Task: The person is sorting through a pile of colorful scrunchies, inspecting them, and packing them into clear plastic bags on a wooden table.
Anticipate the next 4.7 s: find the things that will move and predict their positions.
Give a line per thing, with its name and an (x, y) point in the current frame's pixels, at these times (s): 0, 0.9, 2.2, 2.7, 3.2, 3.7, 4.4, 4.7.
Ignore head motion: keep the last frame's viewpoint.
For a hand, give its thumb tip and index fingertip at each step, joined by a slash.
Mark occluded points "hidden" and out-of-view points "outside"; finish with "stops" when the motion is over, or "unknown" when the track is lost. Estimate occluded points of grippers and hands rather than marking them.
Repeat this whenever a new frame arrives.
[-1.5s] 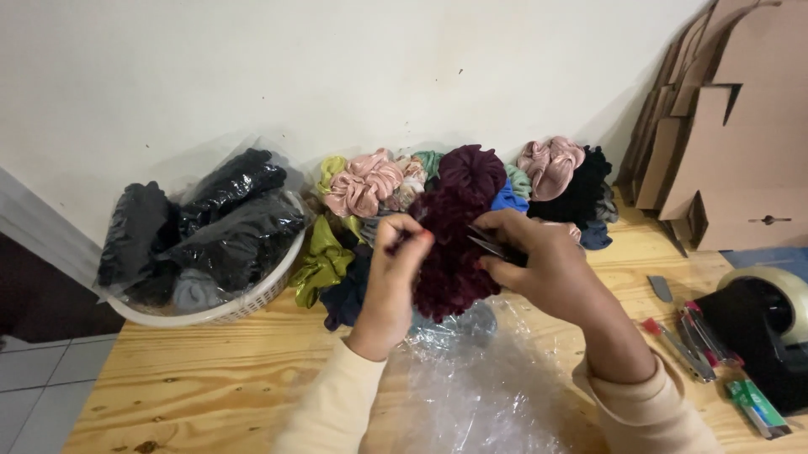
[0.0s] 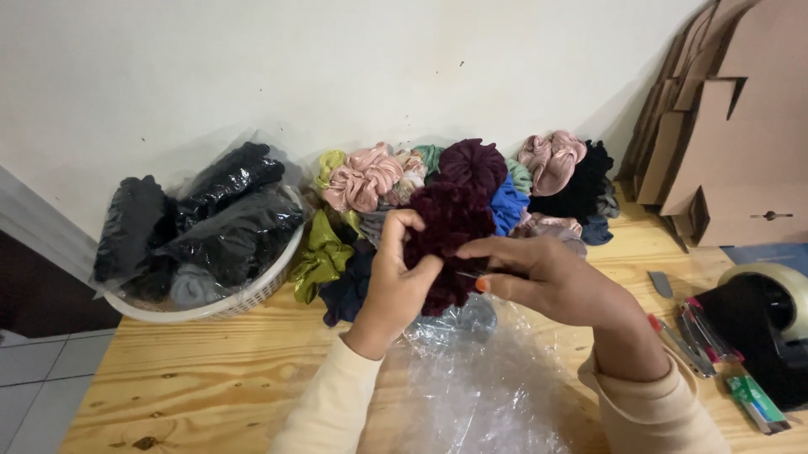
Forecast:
burgundy ruffled scrunchie: (449, 246) (446, 245) (439, 256) (443, 233) (437, 239) (432, 250) stops
small black thread snips: (480, 271) (481, 251) (489, 248) (480, 234) (476, 247) (478, 247) (494, 257) (478, 261)
left hand: (433, 253)/(423, 223) (455, 254)/(437, 237) (432, 244)/(415, 249) (440, 244)/(421, 218) (442, 260)/(427, 230) (409, 242)/(403, 221) (431, 238)/(400, 234) (419, 251)/(404, 223)
right hand: (483, 283)/(457, 251) (490, 257)/(469, 244) (494, 261)/(472, 232) (491, 242)/(470, 214) (489, 259)/(464, 232) (498, 257)/(467, 236) (511, 273)/(479, 239) (497, 274)/(470, 236)

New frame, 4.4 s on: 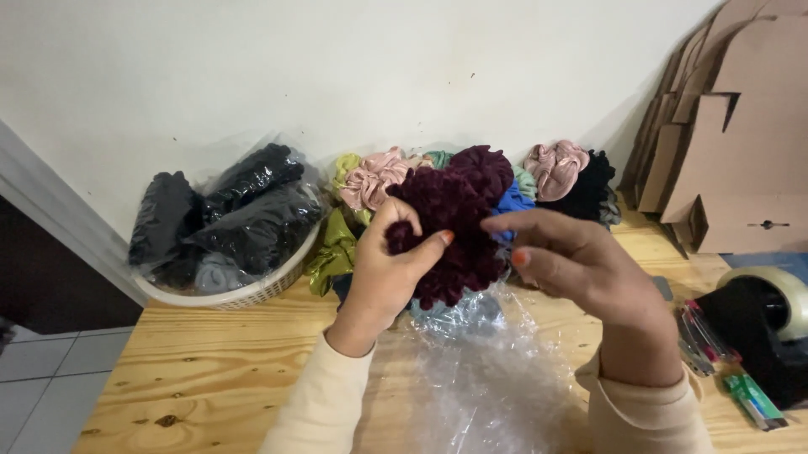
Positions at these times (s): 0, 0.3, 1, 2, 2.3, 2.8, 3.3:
burgundy ruffled scrunchie: (449, 237) (449, 238) (455, 248) (462, 251) (459, 246) stops
left hand: (447, 227)/(418, 223) (434, 239)/(422, 214) (455, 238)/(430, 223) (455, 226)/(436, 226) (451, 246)/(434, 229) (445, 245)/(455, 224) (461, 239)/(436, 251)
right hand: (521, 258)/(492, 227) (507, 260)/(483, 226) (503, 262)/(473, 236) (507, 257)/(477, 232) (514, 254)/(485, 234) (518, 261)/(490, 241) (525, 239)/(495, 221)

